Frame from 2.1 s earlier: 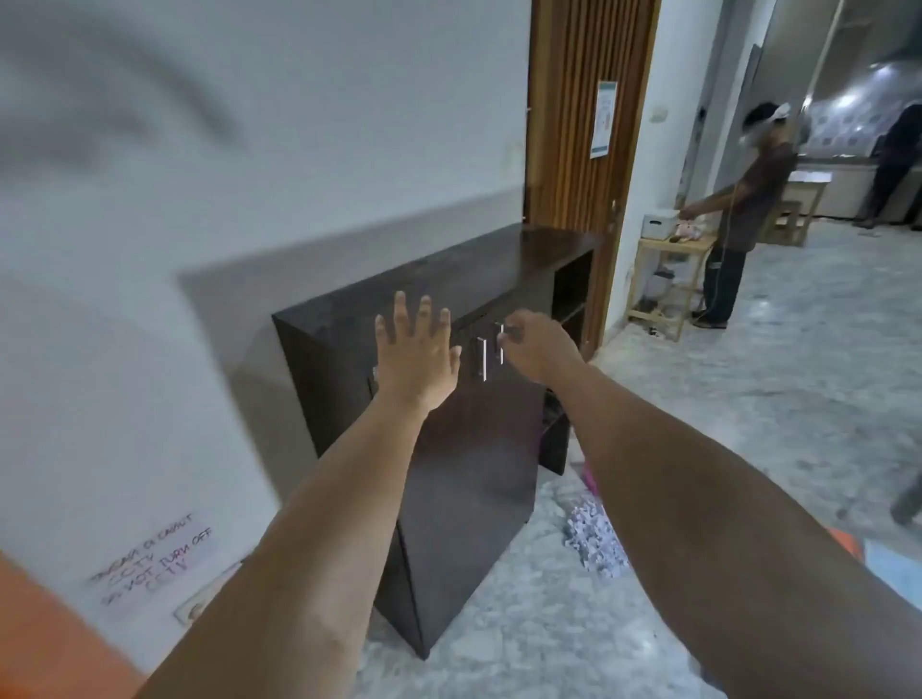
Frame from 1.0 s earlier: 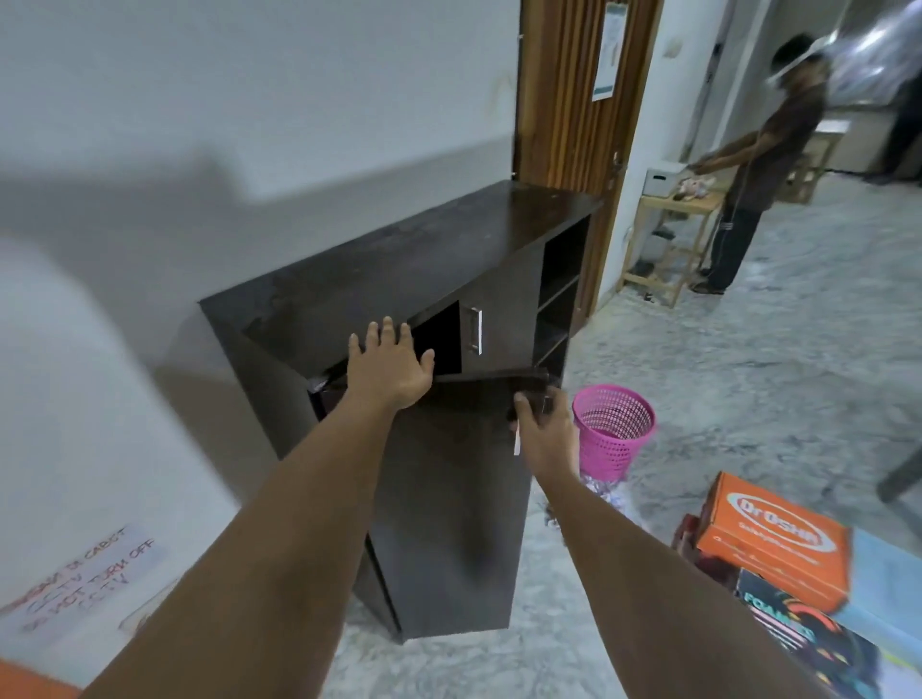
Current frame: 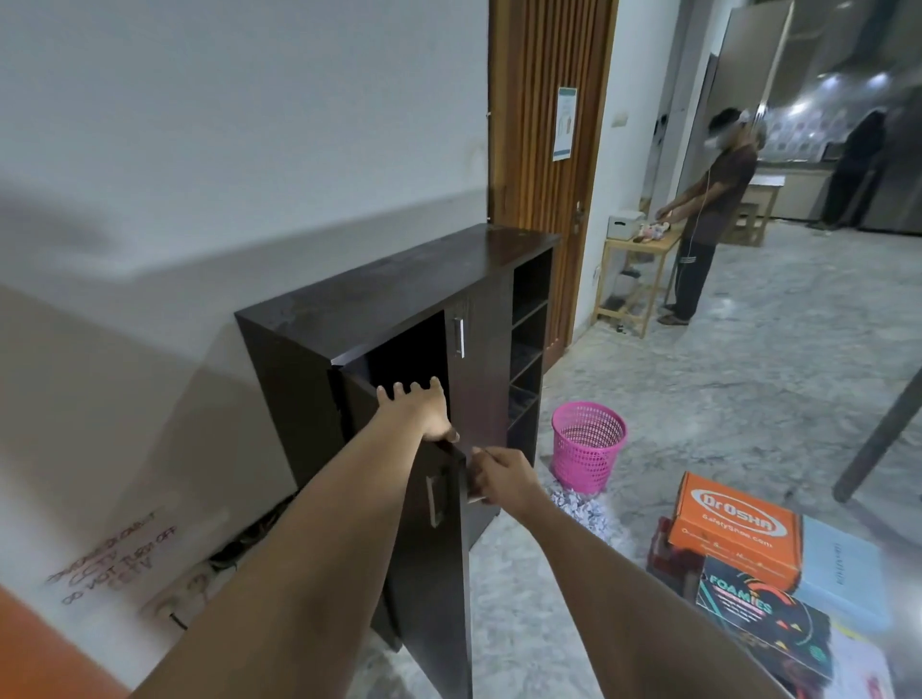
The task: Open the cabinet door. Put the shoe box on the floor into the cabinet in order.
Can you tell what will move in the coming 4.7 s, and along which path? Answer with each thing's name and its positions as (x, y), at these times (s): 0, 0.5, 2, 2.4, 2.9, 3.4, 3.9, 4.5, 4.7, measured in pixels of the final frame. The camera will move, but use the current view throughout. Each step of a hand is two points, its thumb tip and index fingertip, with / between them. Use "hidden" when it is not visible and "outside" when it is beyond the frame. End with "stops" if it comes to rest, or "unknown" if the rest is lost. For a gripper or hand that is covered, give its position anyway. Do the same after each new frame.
dark cabinet door (left-hinged): (429, 555) (386, 668) stops
dark cabinet door (right-hinged): (487, 382) (487, 382) (554, 380) (555, 383) (550, 463) stops
black Foamies shoe box: (764, 620) (764, 620) (764, 620) (764, 620) (764, 620) (764, 620) (764, 620) (757, 609) (745, 600)
left hand: (457, 433)/(430, 376) (454, 314)/(443, 294) (472, 304)/(455, 283) (473, 319)/(454, 283) (588, 363)/(577, 338) (692, 459)/(682, 444) (734, 530)/(720, 524) (706, 586)/(700, 592) (693, 585)/(689, 588)
right hand: (476, 452)/(470, 480) (480, 357)/(476, 361) (586, 315)/(617, 307) (582, 321)/(627, 310) (642, 384)/(689, 374) (780, 534)/(811, 552) (805, 568)/(836, 591) (795, 629)/(822, 654) (776, 608)/(804, 641)

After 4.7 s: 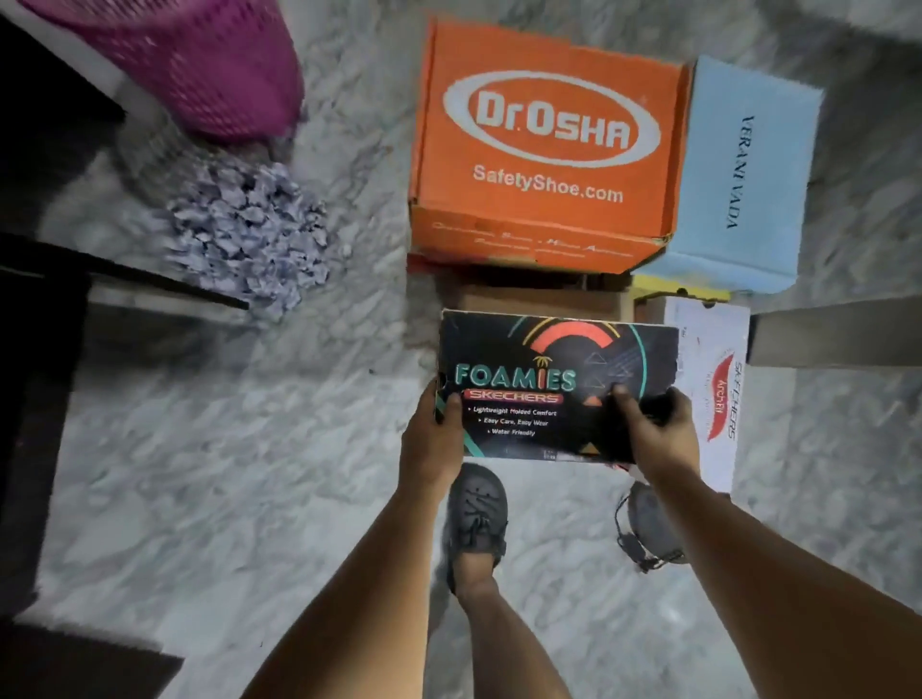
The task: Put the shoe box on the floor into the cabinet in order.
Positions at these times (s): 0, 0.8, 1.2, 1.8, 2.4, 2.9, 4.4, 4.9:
black Foamies shoe box: (556, 388) outside outside outside outside stops
tan cardboard shoe box: (540, 301) (540, 301) (540, 301) (540, 301) (540, 301) (540, 301) (111, 418) outside
left hand: (453, 392)/(452, 380) outside outside outside (103, 427)/(115, 434) (425, 336)/(423, 336) (25, 513)/(9, 533) outside
right hand: (615, 382)/(649, 395) (16, 528)/(48, 477) outside outside (134, 387)/(142, 361) (472, 317)/(477, 304) (146, 450)/(129, 412) outside

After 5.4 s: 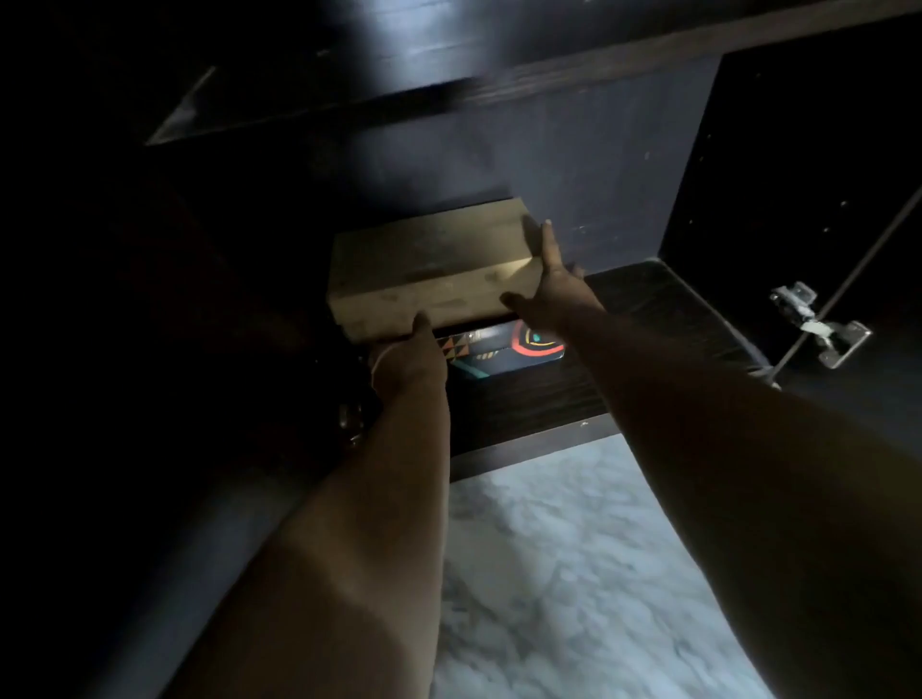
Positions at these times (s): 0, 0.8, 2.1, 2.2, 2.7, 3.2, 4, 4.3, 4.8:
tan cardboard shoe box: (435, 270) hidden (423, 301) stops
dark Onitsuka Tiger shoe box: hidden hidden outside outside (601, 300) (444, 222) (398, 218) stops
left hand: (418, 313)/(383, 345) outside outside (782, 619)/(772, 654) (458, 316)/(464, 314) (329, 253)/(311, 273) (514, 336)/(506, 349) (766, 501)/(754, 521) outside
right hand: (500, 293)/(547, 220) outside outside outside (844, 365)/(884, 342) (547, 193)/(583, 168) (600, 300)/(624, 279) (846, 553)/(874, 532) unknown

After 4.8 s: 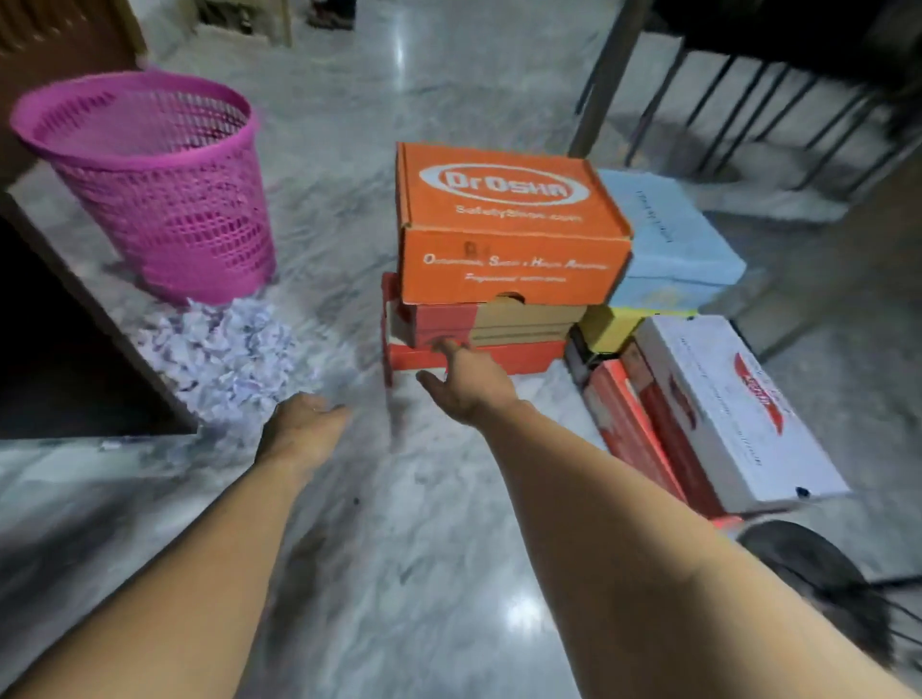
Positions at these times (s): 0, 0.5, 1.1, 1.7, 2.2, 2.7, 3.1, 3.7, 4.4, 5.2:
white Skechers ArchFit shoe box: (735, 411) (713, 408) (702, 422) (316, 552) outside outside outside outside stops
red GoWalk shoe box: (641, 432) (641, 432) (641, 432) hidden hidden hidden hidden hidden (694, 434) (477, 501)
left hand: (350, 404)/(337, 418) (656, 378)/(647, 392) (689, 408)/(659, 421) (269, 588)/(274, 598) outside outside outside (19, 564)/(54, 605) (601, 391)/(585, 432) (466, 540)/(432, 540)
right hand: (422, 372)/(437, 350) (727, 355)/(746, 347) (723, 437)/(751, 435) (382, 542)/(371, 510) outside outside outside (135, 510)/(141, 514) (727, 404)/(728, 417) (524, 494)/(517, 466)

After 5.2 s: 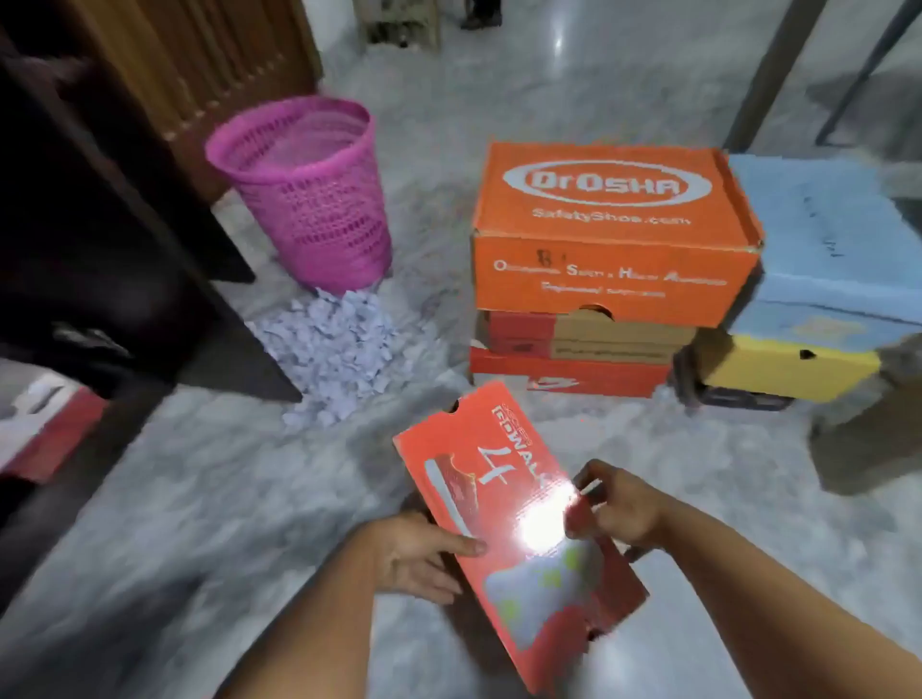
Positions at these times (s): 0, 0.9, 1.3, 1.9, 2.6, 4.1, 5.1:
red GoWalk shoe box: (519, 526) outside outside outside stops
orange Dr.Osha shoe box: (612, 223) (612, 223) (612, 223) (612, 223) (601, 231) outside outside
left hand: (493, 564)/(470, 552) outside outside (152, 421)/(160, 450) (513, 200)/(510, 219) unknown
right hand: (572, 534)/(575, 499) outside outside (343, 420)/(344, 393) (703, 235)/(745, 246) outside outside

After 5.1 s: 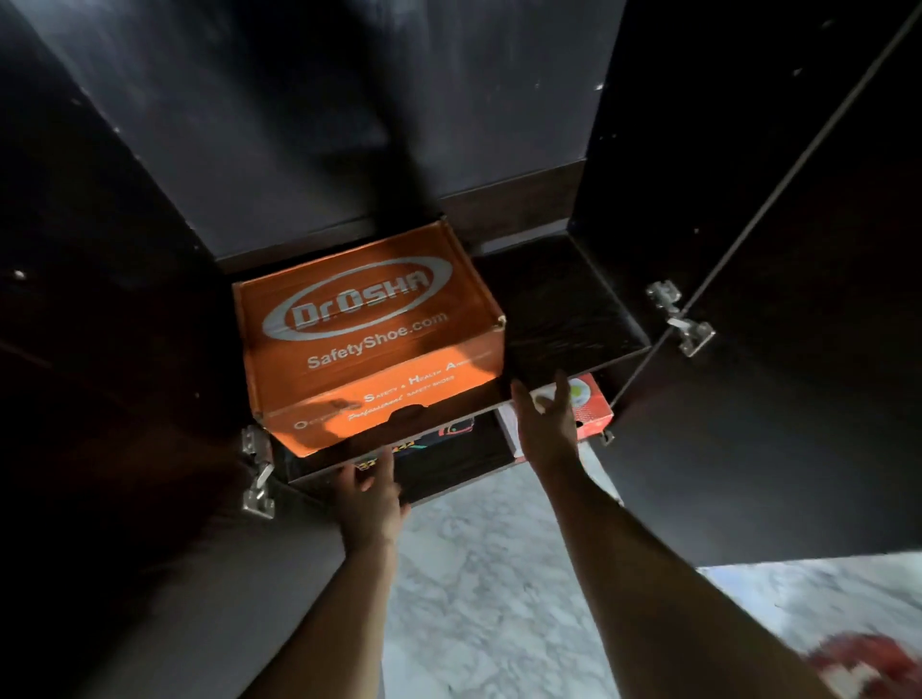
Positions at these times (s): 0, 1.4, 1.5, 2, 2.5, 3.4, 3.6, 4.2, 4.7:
tan and red Skechers Performance shoe box: hidden outside outside outside (573, 551) (342, 270) (346, 293) hidden hidden
left hand: (389, 450)/(358, 456) outside outside outside (447, 598)/(424, 563) (261, 341)/(257, 388) (453, 469)/(447, 479) outside outside/(850, 682)
right hand: (505, 382)/(546, 370) outside outside outside (656, 666)/(695, 627) (425, 287)/(481, 264) (539, 425)/(578, 404) outside outside

